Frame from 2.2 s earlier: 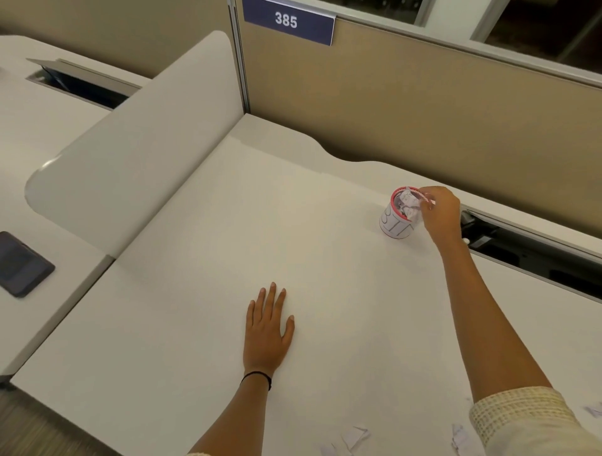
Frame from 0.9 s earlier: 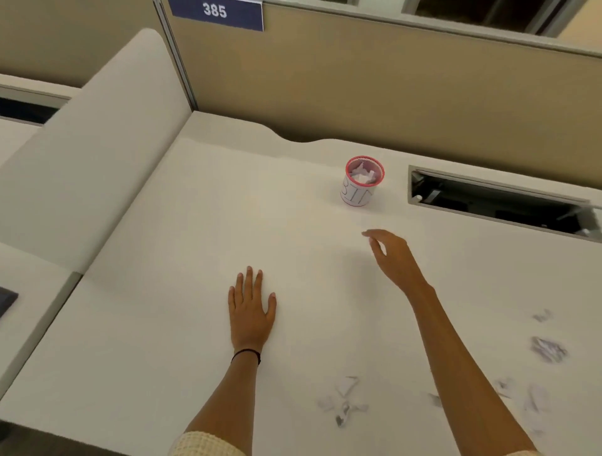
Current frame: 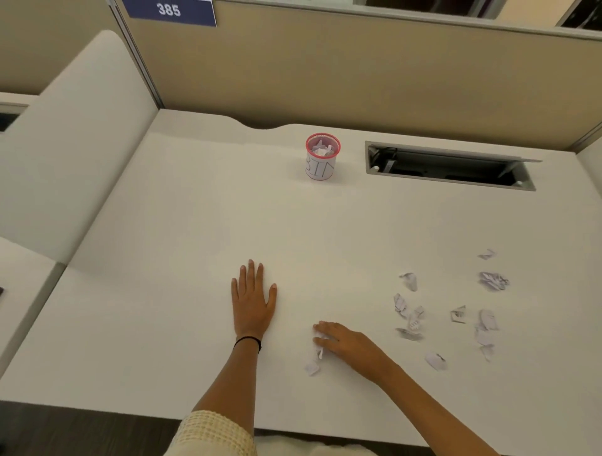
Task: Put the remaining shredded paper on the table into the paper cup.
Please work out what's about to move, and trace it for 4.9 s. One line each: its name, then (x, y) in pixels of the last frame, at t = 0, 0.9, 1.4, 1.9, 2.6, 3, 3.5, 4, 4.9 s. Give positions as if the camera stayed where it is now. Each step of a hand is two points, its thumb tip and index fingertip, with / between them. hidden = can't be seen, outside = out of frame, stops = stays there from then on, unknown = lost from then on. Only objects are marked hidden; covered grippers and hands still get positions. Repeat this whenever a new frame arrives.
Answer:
small white paper scrap: (320, 346) (343, 156) hidden hidden hidden hidden hidden hidden hidden
small white paper scrap: (324, 301) (324, 301) (324, 301) (324, 301) (336, 310) (340, 170) (322, 136) hidden hidden
small white paper scrap: (313, 369) (313, 369) (313, 369) (313, 369) (313, 369) (313, 369) (313, 369) (313, 369) (318, 319)
left hand: (271, 286)/(258, 264) (272, 260)/(261, 237) (272, 257)/(262, 237) (273, 260)/(263, 240) stops
right hand: (318, 358)/(305, 343) (338, 158)/(339, 155) (345, 166)/(339, 159) (334, 320)/(328, 291) (343, 339)/(332, 321) (342, 182)/(340, 177) (336, 135)/(328, 136) (337, 274)/(331, 266) (313, 324)/(308, 320)

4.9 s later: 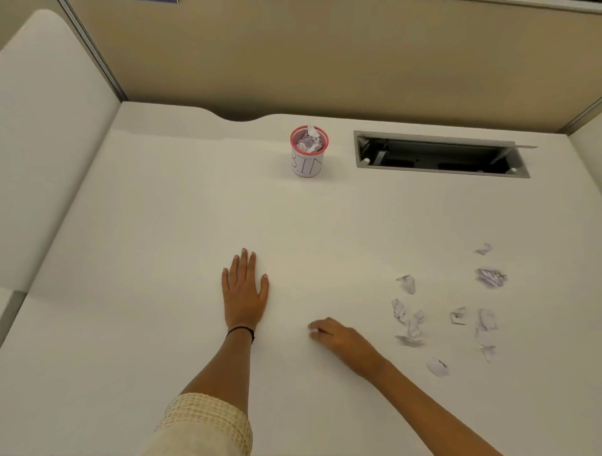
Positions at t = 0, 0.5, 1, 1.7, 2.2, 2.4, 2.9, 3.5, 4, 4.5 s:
small white paper scrap: (314, 331) (328, 160) hidden hidden hidden hidden hidden hidden hidden hidden
crumpled white paper scrap: (407, 283) (407, 283) (407, 283) (407, 283) (407, 283) (405, 293) (385, 226) (309, 139) hidden hidden
left hand: (262, 277)/(251, 253) (261, 276)/(250, 253) (261, 276)/(250, 253) (262, 275)/(250, 253) (285, 287)/(275, 262) (301, 289)/(292, 263) stops
right hand: (310, 340)/(303, 335) (325, 163)/(324, 158) (291, 147)/(301, 146) (377, 223)/(372, 214) (392, 313)/(387, 293) (402, 317)/(394, 293) (383, 241)/(376, 236) (314, 142)/(306, 139) (400, 223)/(390, 216) (412, 322)/(403, 297)

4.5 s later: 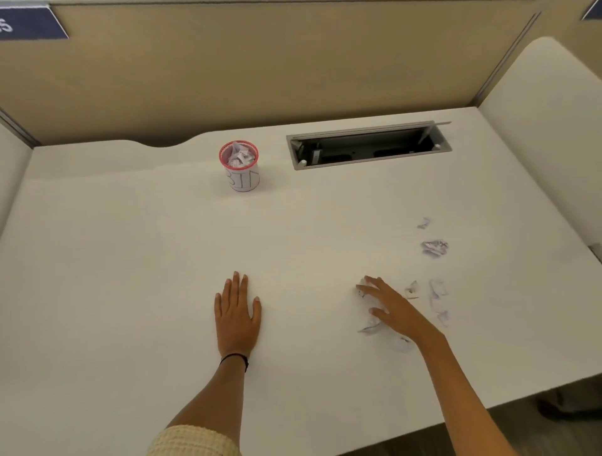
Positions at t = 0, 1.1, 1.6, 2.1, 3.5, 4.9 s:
crumpled white paper shreds: (363, 289) (292, 194) (239, 152) (237, 152) hidden hidden
thin white paper scrap: (370, 329) (370, 329) (370, 329) (370, 329) (370, 329) (327, 312)
right hand: (370, 307)/(358, 286) (285, 187)/(285, 182) (236, 145)/(237, 144) (250, 162)/(240, 152) (397, 283)/(389, 276) (335, 312)/(328, 305)

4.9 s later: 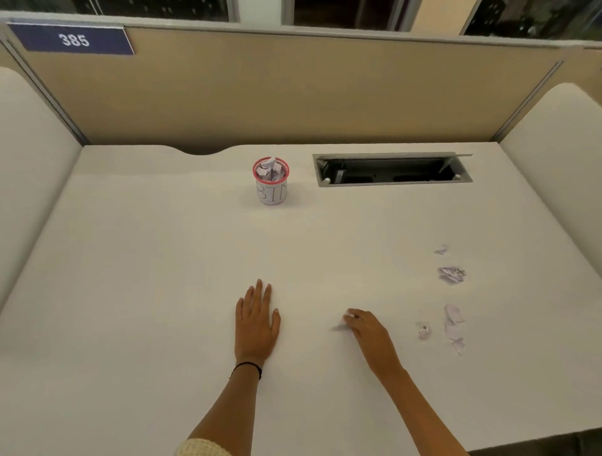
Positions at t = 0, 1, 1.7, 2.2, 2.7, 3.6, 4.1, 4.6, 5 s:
white paper scrap with dark mark: (414, 367) (414, 367) (358, 333) (308, 221) hidden hidden hidden hidden hidden
folded white paper scrap: (423, 330) (423, 330) (423, 330) (423, 330) hidden hidden (357, 288) (279, 170) hidden
right hand: (350, 326)/(343, 319) (314, 211)/(309, 203) (352, 338)/(347, 323) (307, 217)/(305, 211) (309, 185)/(306, 176) (417, 339)/(413, 321) (359, 294)/(355, 290) (290, 171)/(289, 170) (308, 179)/(304, 172)

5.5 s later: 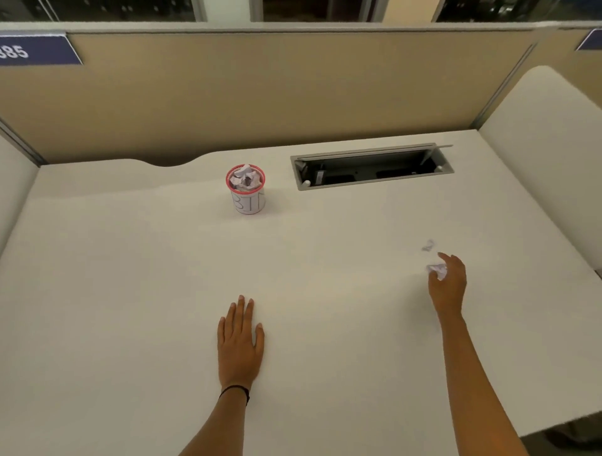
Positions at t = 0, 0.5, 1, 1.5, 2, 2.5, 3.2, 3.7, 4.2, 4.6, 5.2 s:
large crumpled printed paper scrap: (437, 270) (410, 270) (305, 241) (249, 176) (248, 177) (248, 177) (248, 177) (248, 177) hidden hidden hidden
small twisted paper scrap: (428, 245) (428, 245) (428, 245) (428, 245) (428, 245) (428, 245) (370, 248) (324, 249) (243, 175) hidden hidden
right hand: (434, 274)/(438, 258) (412, 286)/(406, 272) (307, 251)/(304, 249) (250, 178)/(245, 177) (267, 181)/(257, 168) (380, 222)/(375, 210) (428, 270)/(431, 265) (331, 250)/(322, 248) (241, 179)/(241, 172) (221, 186)/(241, 185) (229, 179)/(242, 185)

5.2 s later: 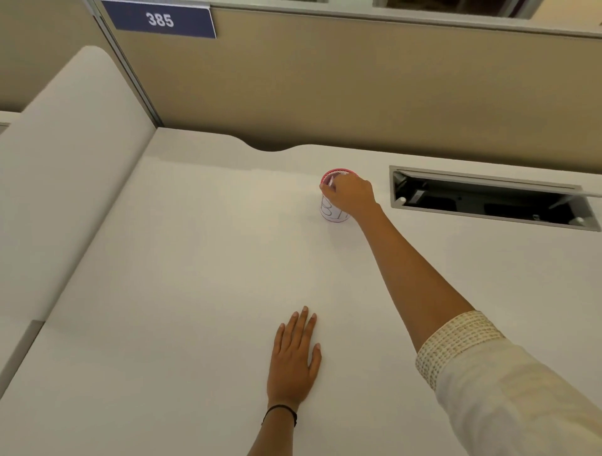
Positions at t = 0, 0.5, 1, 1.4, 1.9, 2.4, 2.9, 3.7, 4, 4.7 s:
flat white paper scrap: (555, 422) (555, 422) (545, 441) outside (485, 389) (436, 297) (344, 182) (335, 192) (343, 195) (343, 195)
right hand: (324, 183)/(334, 190) (416, 282)/(405, 268) (542, 446)/(532, 415) outside/(522, 436) (491, 398)/(478, 393) (438, 297)/(435, 293) (349, 183)/(347, 177) (339, 188)/(336, 186) (409, 249)/(397, 237) outside/(532, 455)

